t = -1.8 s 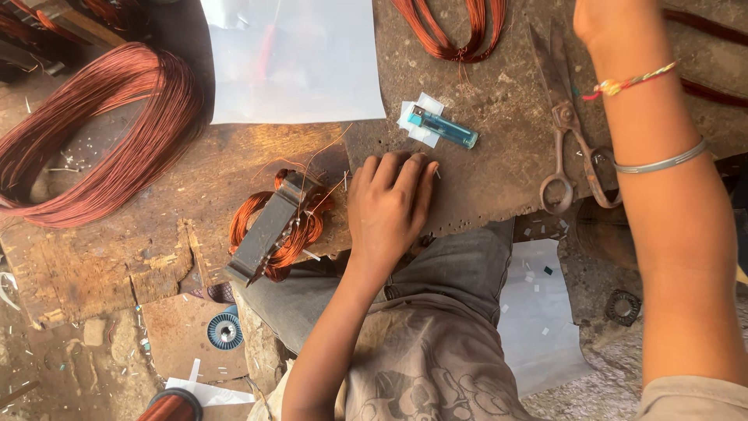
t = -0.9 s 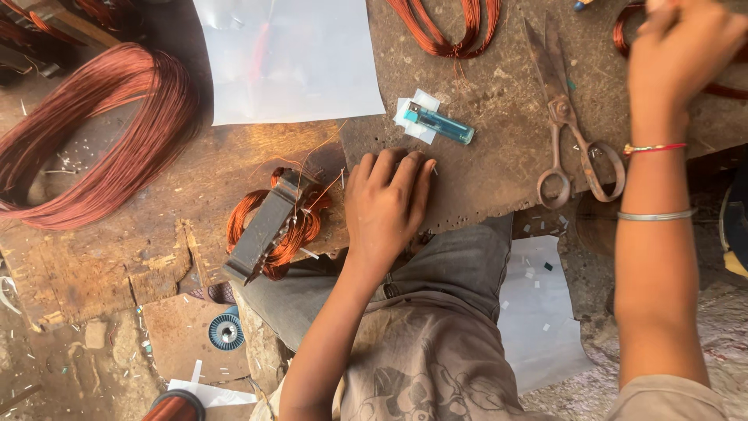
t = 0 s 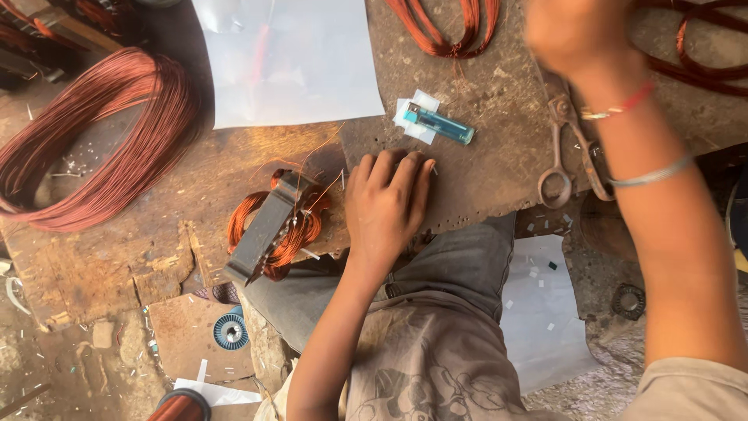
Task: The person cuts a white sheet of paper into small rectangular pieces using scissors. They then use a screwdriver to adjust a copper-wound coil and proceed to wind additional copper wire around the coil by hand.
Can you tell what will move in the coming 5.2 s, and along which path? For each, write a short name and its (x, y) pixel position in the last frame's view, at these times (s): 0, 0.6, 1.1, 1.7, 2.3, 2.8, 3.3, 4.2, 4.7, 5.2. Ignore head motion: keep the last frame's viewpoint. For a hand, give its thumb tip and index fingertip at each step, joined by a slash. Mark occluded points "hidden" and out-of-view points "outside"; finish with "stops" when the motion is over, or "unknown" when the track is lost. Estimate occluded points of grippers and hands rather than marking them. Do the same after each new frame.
motor stator with copper windings: (271, 226) (271, 226) (271, 226) (271, 226) (252, 270) (279, 281) (293, 254) (275, 194) (282, 180) (271, 191)
thin copper wire loop: hidden hidden (411, 313) (555, 211) (461, 90) (379, 72) (364, 10) stops
left hand: (429, 165)/(417, 156) (431, 293)/(412, 270) (339, 355)/(355, 350) (220, 330)/(196, 288) (317, 288)/(273, 267) (321, 313)/(273, 266) (338, 236)/(276, 203) (320, 181)/(267, 177) (321, 171)/(271, 166) (295, 167)/(256, 166)

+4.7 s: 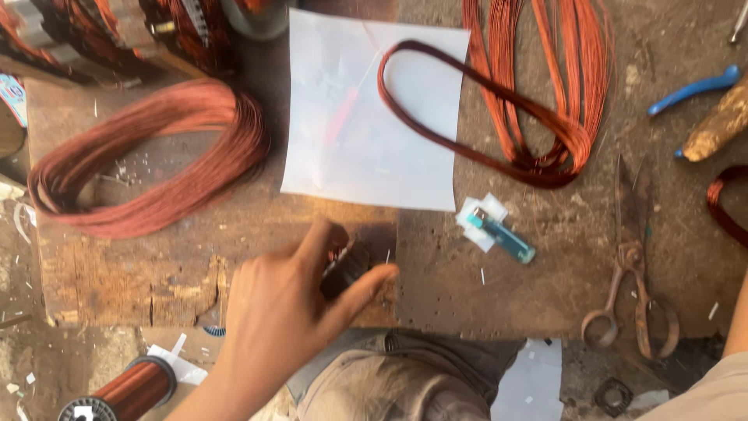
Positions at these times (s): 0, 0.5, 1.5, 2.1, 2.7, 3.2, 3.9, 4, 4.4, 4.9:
motor stator with copper windings: (345, 264) (327, 287) (250, 406) (263, 396) (268, 400) (281, 369) (277, 357) (278, 355) (272, 348) (262, 343)
red-handled screwdriver: (348, 105) (348, 105) (380, 140) (417, 360) (396, 344) (381, 318) (343, 331) (336, 317) (342, 319) (347, 319)
left hand: (388, 276)/(338, 247) (370, 279)/(327, 248) (299, 379)/(260, 350) (286, 371)/(249, 345) outside/(254, 323) (300, 387)/(268, 328) (294, 340)/(277, 321) (292, 338)/(275, 321) (280, 325)/(272, 311) (240, 301)/(263, 293)
right hand: (713, 119)/(707, 122) (689, 41)/(683, 38) (347, 186)/(361, 185) (413, 400)/(409, 383) (382, 384)/(373, 363) (365, 366)/(359, 347) outside/(343, 408) outside/(336, 395) (320, 404)/(351, 408) (324, 404)/(362, 415)

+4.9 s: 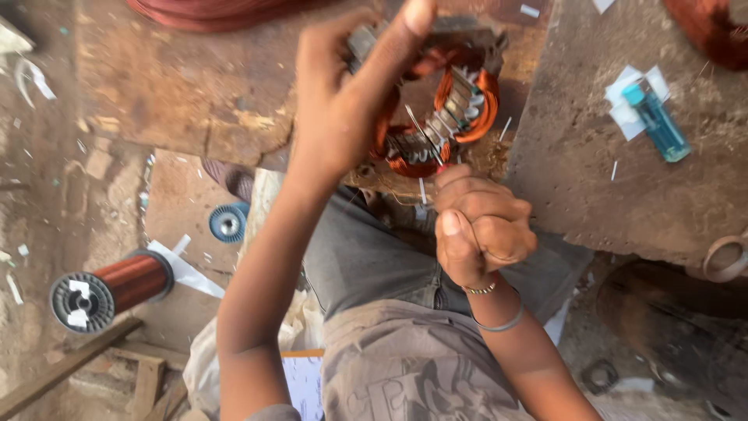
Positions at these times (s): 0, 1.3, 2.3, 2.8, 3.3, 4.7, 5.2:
motor stator with copper windings: (430, 88) (456, 104) (457, 107) (453, 108) (443, 108) (413, 122) (391, 137)
thin copper wire loop: (708, 43) (708, 43) (708, 43) (708, 43) (708, 43) (708, 43) outside
red-handled screwdriver: (439, 164) (516, 201) (458, 179) (465, 191) (460, 192) hidden outside
left hand: (428, 10)/(409, 57) (520, 84)/(481, 61) (511, 92)/(434, 79) (504, 108)/(459, 58) (499, 123)/(433, 58) (420, 151)/(361, 82) (380, 202)/(308, 137)
right hand: (448, 210)/(479, 236) (603, 235)/(609, 258) (446, 237)/(482, 253) (456, 249)/(500, 266) (452, 249)/(496, 270) unknown

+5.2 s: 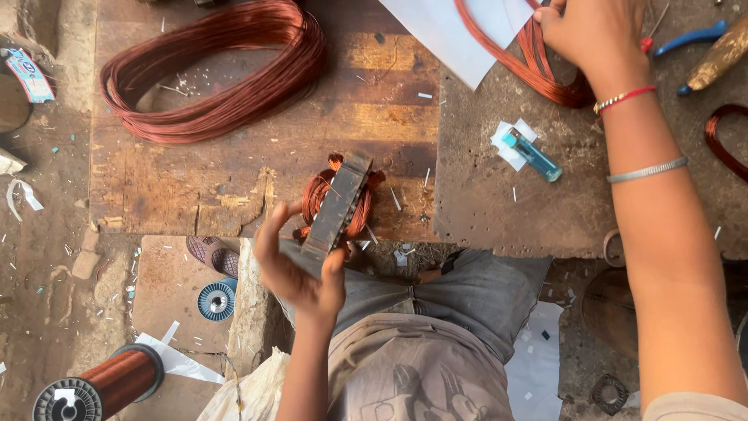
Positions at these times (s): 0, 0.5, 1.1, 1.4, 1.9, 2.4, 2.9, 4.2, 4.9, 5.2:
thin copper wire loop: (520, 41) (563, 65) (508, 361) (448, 355) (463, 313) (515, 296) (484, 249) (444, 219) (418, 219) (395, 210)
left hand: (337, 254)/(276, 214) (298, 289)/(267, 269) (418, 323)/(420, 322) (339, 340)/(352, 359) (382, 318)/(394, 331) (291, 301)/(282, 278) (321, 253)/(318, 223) (285, 201)/(267, 195) (304, 225)/(305, 216) (291, 212)/(302, 205)
right hand: (546, 10)/(560, 13) outside/(614, 24) (546, 341)/(536, 342) (549, 338)/(535, 353) (498, 342)/(516, 296) (444, 280)/(447, 230) (394, 244)/(385, 196) (392, 225)/(381, 212) (390, 225)/(384, 217) (385, 219)/(376, 208)

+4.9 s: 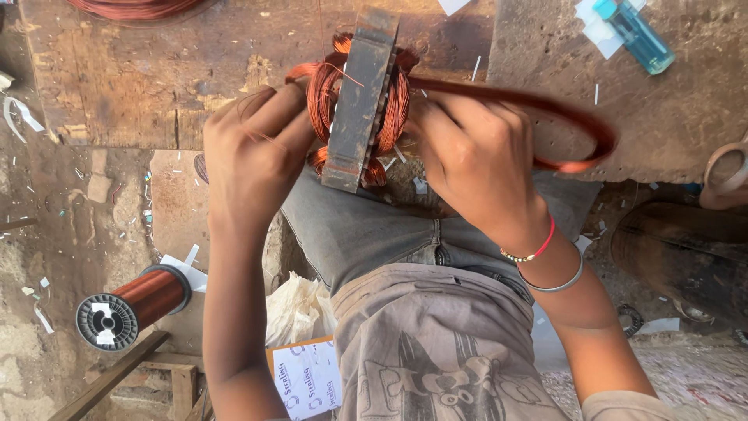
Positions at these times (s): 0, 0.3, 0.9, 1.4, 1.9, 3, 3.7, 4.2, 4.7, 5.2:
thin copper wire loop: (473, 115) (439, 102) (417, 96) (420, 96) (415, 95) (428, 105) (428, 105) (428, 105) (428, 105) (427, 96)
small white paper piece: hidden hidden hidden hidden hidden hidden (581, 153) (496, 231) (444, 198) hidden
left hand: (315, 126)/(315, 112) (296, 109)/(310, 98) (310, 104)/(321, 80) (316, 125)/(331, 103) (317, 109)/(322, 102) (304, 130)/(313, 119) (425, 223)/(433, 216) (482, 236)/(487, 223) (353, 214)/(361, 214) (311, 112)/(332, 68)
right hand: (428, 127)/(421, 115) (422, 118)/(411, 102) (413, 111)/(406, 89) (405, 114)/(402, 92) (412, 114)/(403, 89) (630, 113)/(636, 76) (584, 170)/(591, 167) (515, 228)/(512, 227) (462, 196)/(464, 190) (430, 116)/(421, 103)

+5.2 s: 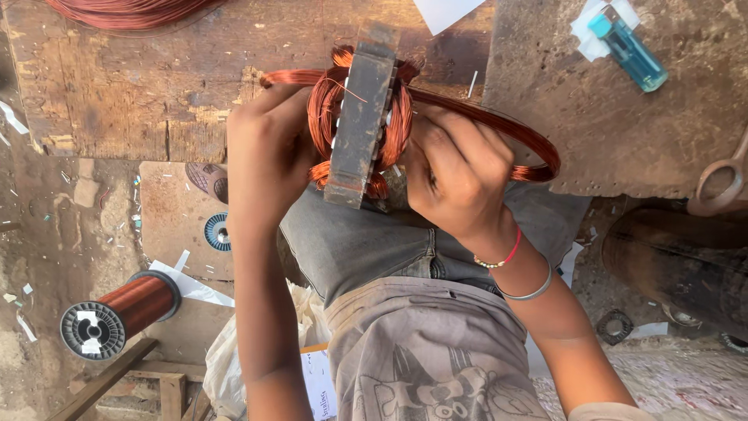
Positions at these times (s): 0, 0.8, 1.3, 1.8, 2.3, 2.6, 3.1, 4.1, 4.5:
thin copper wire loop: (421, 115) (419, 114) (421, 110) (420, 110) (413, 102) (412, 101) (410, 111) (413, 106) (416, 102)
left hand: (306, 128)/(327, 86) (314, 121)/(328, 90) (321, 117)/(330, 96) (313, 117)/(323, 102) (339, 106)/(320, 105) (339, 107)/(326, 104) (330, 114)/(339, 104) (354, 111)/(353, 94) (340, 116)/(348, 102)
right hand: (424, 134)/(416, 122) (413, 120)/(405, 98) (399, 127)/(393, 101) (418, 120)/(402, 103) (414, 118)/(400, 99) (414, 120)/(399, 100) (407, 128)/(396, 102) (419, 151)/(400, 135) (415, 130)/(405, 107)

